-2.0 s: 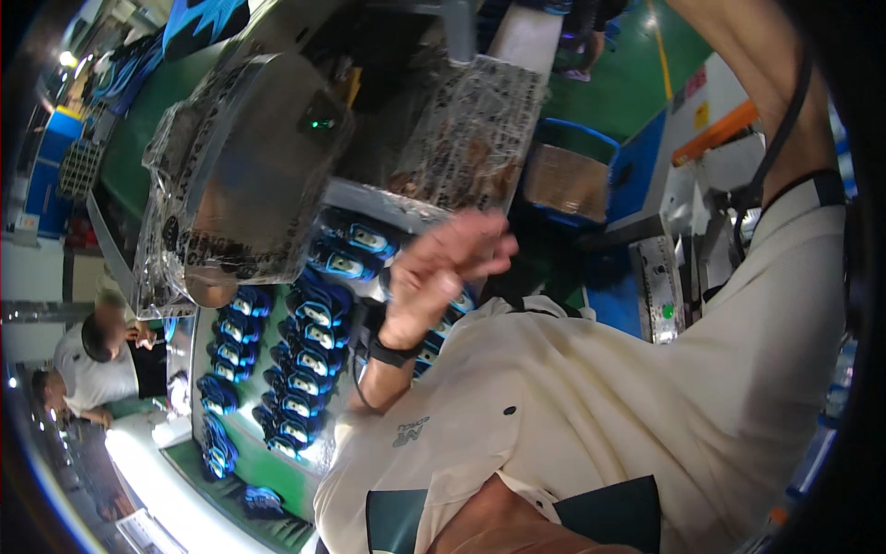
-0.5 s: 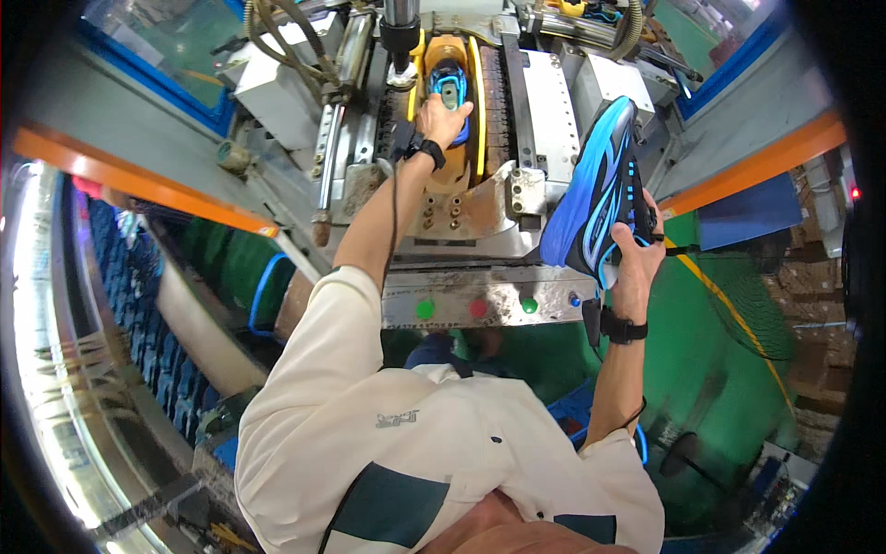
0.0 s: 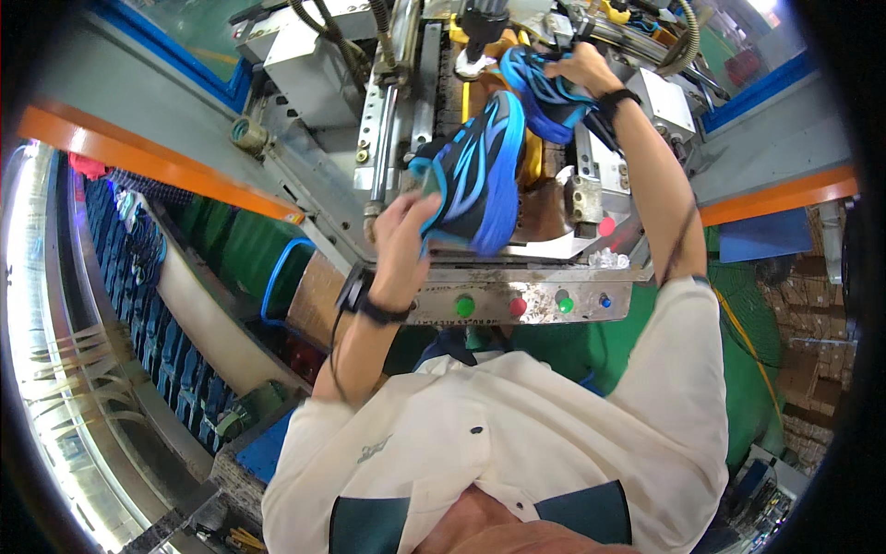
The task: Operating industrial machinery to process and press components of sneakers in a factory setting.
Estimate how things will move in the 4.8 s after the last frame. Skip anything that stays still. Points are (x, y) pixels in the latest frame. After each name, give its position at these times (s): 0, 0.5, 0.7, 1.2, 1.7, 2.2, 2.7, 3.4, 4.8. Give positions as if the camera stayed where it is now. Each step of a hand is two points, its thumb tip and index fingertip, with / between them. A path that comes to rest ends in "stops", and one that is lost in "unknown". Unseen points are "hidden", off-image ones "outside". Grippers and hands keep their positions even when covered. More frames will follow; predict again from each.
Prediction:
black and blue sneaker: (473, 173) (344, 374) (409, 368) (426, 467) (382, 499) (382, 484) hidden hidden hidden
black and blue sneaker: (545, 91) (483, 109) (520, 97) (520, 97) hidden hidden hidden hidden (444, 162)
black and blue sneaker: hidden hidden hidden hidden hidden outside outside (281, 524) (562, 97)
left hand: (437, 208)/(434, 191) (354, 421)/(351, 412) (411, 397)/(405, 389) (446, 485)/(443, 480) (393, 491)/(397, 498) (387, 495)/(390, 506) (388, 484)/(381, 491) (302, 542)/(293, 498) (425, 171)/(425, 166)
right hand: (547, 71)/(572, 60) (478, 100)/(486, 84) (470, 240)/(457, 234) (441, 211)/(430, 200) (187, 445)/(177, 444) outside outside outside (568, 83)/(585, 66)

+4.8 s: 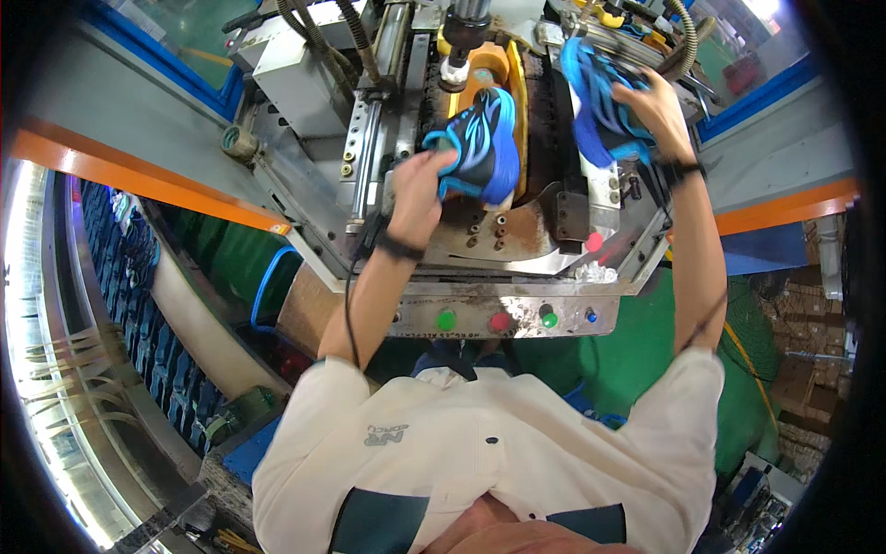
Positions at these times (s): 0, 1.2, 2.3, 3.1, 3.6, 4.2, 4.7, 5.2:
black and blue sneaker: (479, 145) (424, 496) hidden hidden hidden hidden hidden hidden
black and blue sneaker: (605, 104) (538, 87) stops
left hand: (453, 154)/(453, 149) (440, 495)/(434, 488) (385, 508)/(389, 510) (315, 495)/(290, 497) (313, 496)/(287, 495) (314, 489)/(294, 489) (315, 498)/(292, 499) (309, 495)/(286, 496)
right hand: (614, 90)/(632, 78) (447, 211)/(438, 200) (206, 341)/(201, 334) (223, 429)/(224, 417) (222, 447)/(223, 436) (221, 423)/(219, 410) (229, 433)/(229, 421) (222, 447)/(215, 430)

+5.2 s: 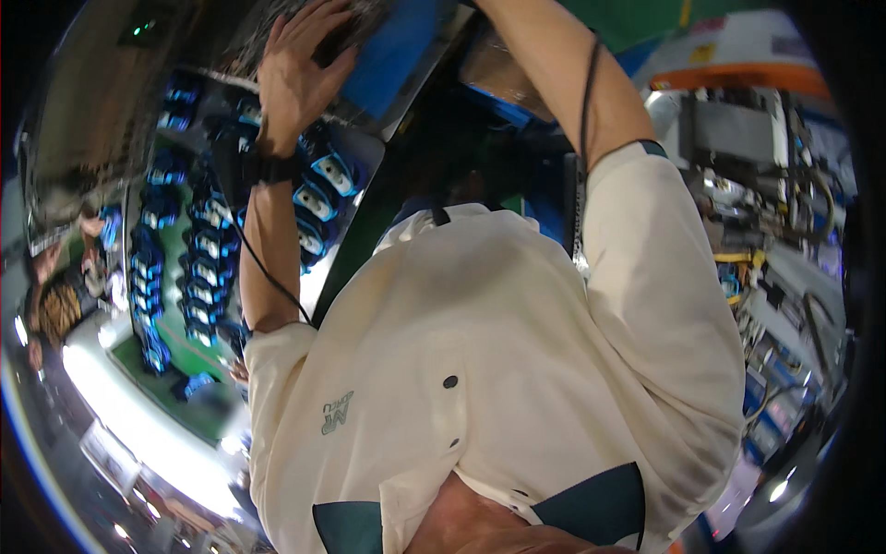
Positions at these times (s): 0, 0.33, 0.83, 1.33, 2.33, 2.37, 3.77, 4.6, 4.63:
left hand: (352, 46)/(350, 8) (319, 41)/(321, 10) (356, 48)/(361, 14) (361, 45)/(367, 11) (432, 49)/(434, 11) (430, 50)/(433, 12) (328, 75)/(321, 46) (341, 79)/(336, 46) (337, 80)/(330, 47)

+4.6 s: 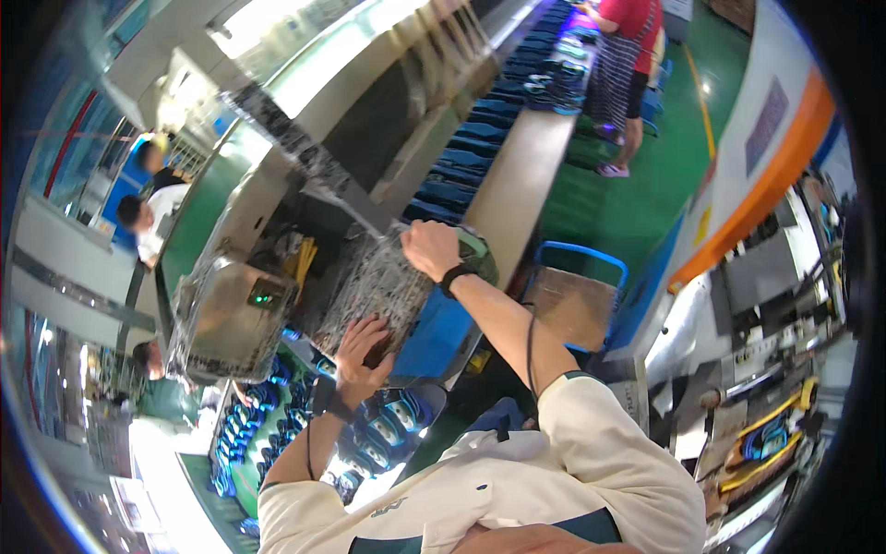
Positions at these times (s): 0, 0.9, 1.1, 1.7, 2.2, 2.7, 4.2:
left hand: (392, 355)/(387, 331) (401, 345)/(399, 324) (406, 340)/(405, 321) stops
right hand: (411, 231)/(424, 240) (431, 220)/(444, 227) (437, 216)/(450, 218) stops

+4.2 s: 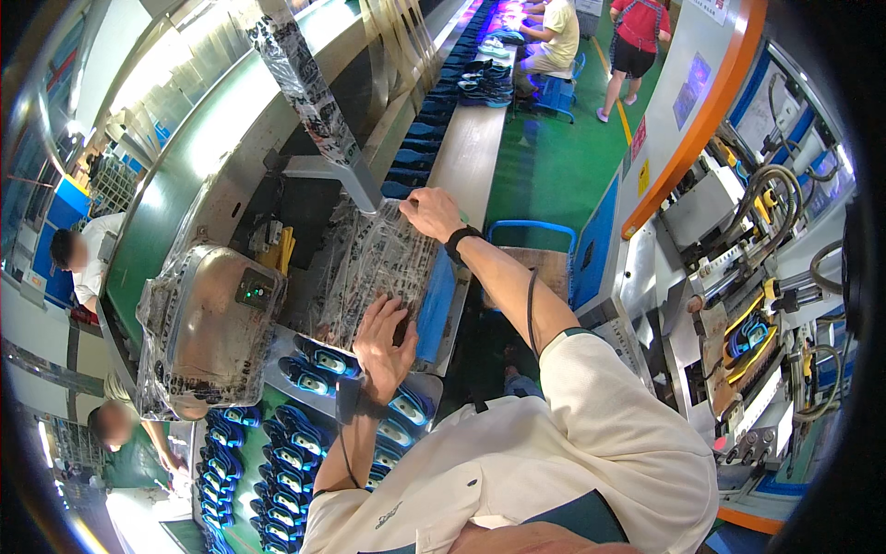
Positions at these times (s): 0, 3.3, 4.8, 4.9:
black and blue sneaker: (749, 335) (749, 335) (749, 335) (736, 317)
black and blue sneaker: hidden outside (704, 396) (704, 423)
right hand: (404, 203)/(414, 205) outside (714, 420)/(723, 417) (723, 439)/(732, 439)

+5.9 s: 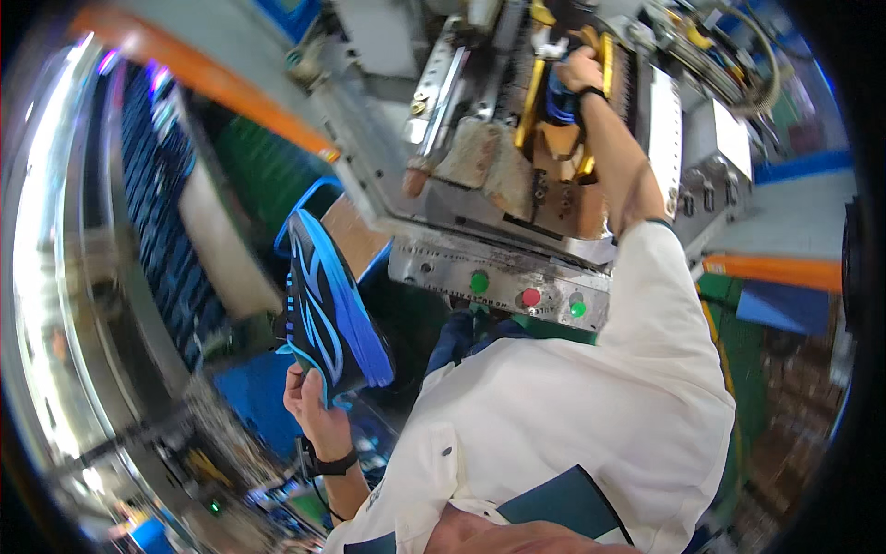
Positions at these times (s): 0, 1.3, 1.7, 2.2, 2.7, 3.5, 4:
black and blue sneaker: (330, 307) (356, 467) hidden hidden hidden hidden hidden
black and blue sneaker: (563, 83) (460, 459) hidden hidden hidden hidden hidden
left hand: (324, 372)/(321, 356) (370, 454)/(379, 460) (369, 453)/(369, 459) (249, 496)/(233, 492) (122, 496)/(123, 514) (118, 501)/(147, 546) (123, 493)/(145, 538)
right hand: (569, 67)/(593, 56) (173, 338)/(161, 337) (160, 379)/(157, 377) (223, 331)/(235, 320) (113, 360)/(111, 363) (66, 259)/(51, 248) (60, 275)/(51, 263)

